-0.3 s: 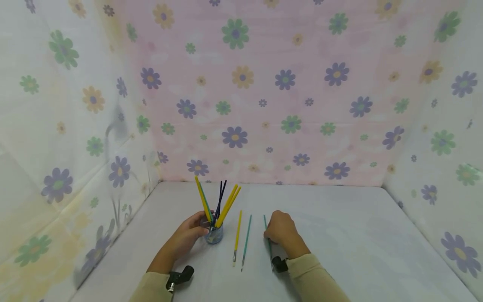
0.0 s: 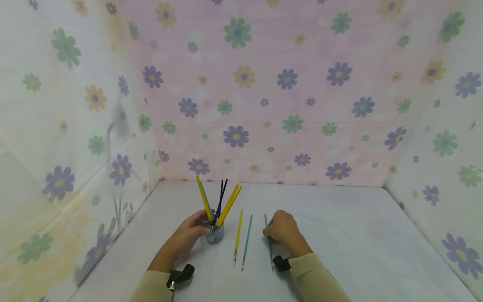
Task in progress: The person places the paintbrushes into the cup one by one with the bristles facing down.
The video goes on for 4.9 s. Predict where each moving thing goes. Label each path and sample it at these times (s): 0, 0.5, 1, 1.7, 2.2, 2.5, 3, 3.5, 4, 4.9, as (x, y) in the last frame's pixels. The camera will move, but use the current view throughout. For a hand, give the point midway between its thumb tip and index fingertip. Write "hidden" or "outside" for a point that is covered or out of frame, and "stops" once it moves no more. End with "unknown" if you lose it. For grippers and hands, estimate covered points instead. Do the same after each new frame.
thin teal paintbrush: (269, 239) (266, 236) (265, 229) (260, 212) (260, 202) (256, 197) (243, 205) (233, 213) (230, 219) (229, 215)
right hand: (263, 232) (261, 224) (261, 211) (258, 198) (258, 193) (256, 190) (242, 197) (228, 212) (226, 218) (243, 222)

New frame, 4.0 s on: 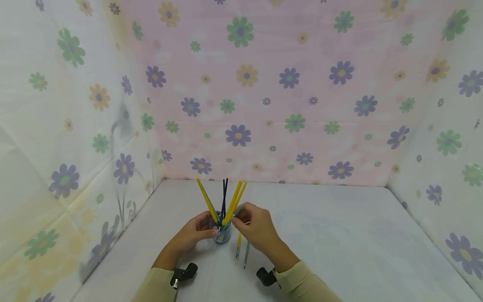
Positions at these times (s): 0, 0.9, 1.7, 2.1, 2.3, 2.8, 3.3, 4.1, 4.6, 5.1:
thin teal paintbrush: (248, 246) (248, 246) (255, 241) (262, 242) (262, 242) (269, 239) (265, 236) (258, 225) (257, 217) (255, 207)
right hand: (228, 217) (245, 221) (253, 232) (253, 237) (256, 238) (263, 235) (258, 226) (254, 216) (254, 209) (251, 201)

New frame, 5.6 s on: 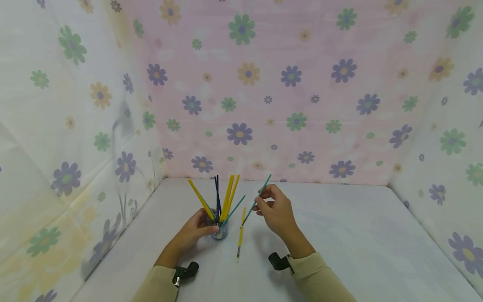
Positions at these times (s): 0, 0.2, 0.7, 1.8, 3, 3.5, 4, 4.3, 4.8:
thin teal paintbrush: (232, 213) (232, 213) (232, 213) (232, 213) (232, 213) (225, 203) stops
thin teal paintbrush: (256, 201) (255, 202) (254, 198) (236, 211) (233, 212) (228, 206) stops
left hand: (213, 219) (213, 218) (213, 219) (214, 218) (213, 218) (209, 215) stops
right hand: (252, 195) (251, 196) (250, 195) (232, 209) (241, 217) (237, 224) (243, 225) (242, 226) (243, 217)

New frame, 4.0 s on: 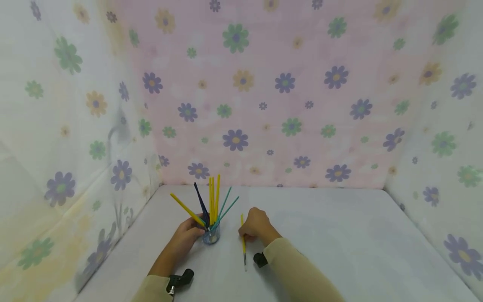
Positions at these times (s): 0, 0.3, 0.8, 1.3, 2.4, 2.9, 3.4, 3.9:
clear cup with paintbrushes: (211, 233) (211, 234) (211, 234) (215, 233) (227, 234) (229, 235) (235, 238) (238, 238)
thin teal paintbrush: (222, 210) (222, 208) (222, 208) (225, 207) (235, 207) (237, 207) (242, 210) (245, 208)
thin teal paintbrush: (225, 213) (225, 212) (225, 212) (229, 211) (242, 204) (246, 202) (251, 209) (251, 212)
yellow paintbrush: (244, 242) (243, 242) (243, 235) (252, 224) (245, 203) (242, 212) (247, 216) (251, 217)
left hand: (200, 222) (200, 222) (202, 221) (207, 221) (219, 222) (222, 223) (227, 225) (231, 225)
right hand: (240, 231) (240, 232) (240, 223) (250, 211) (241, 201) (237, 208) (241, 214) (252, 207)

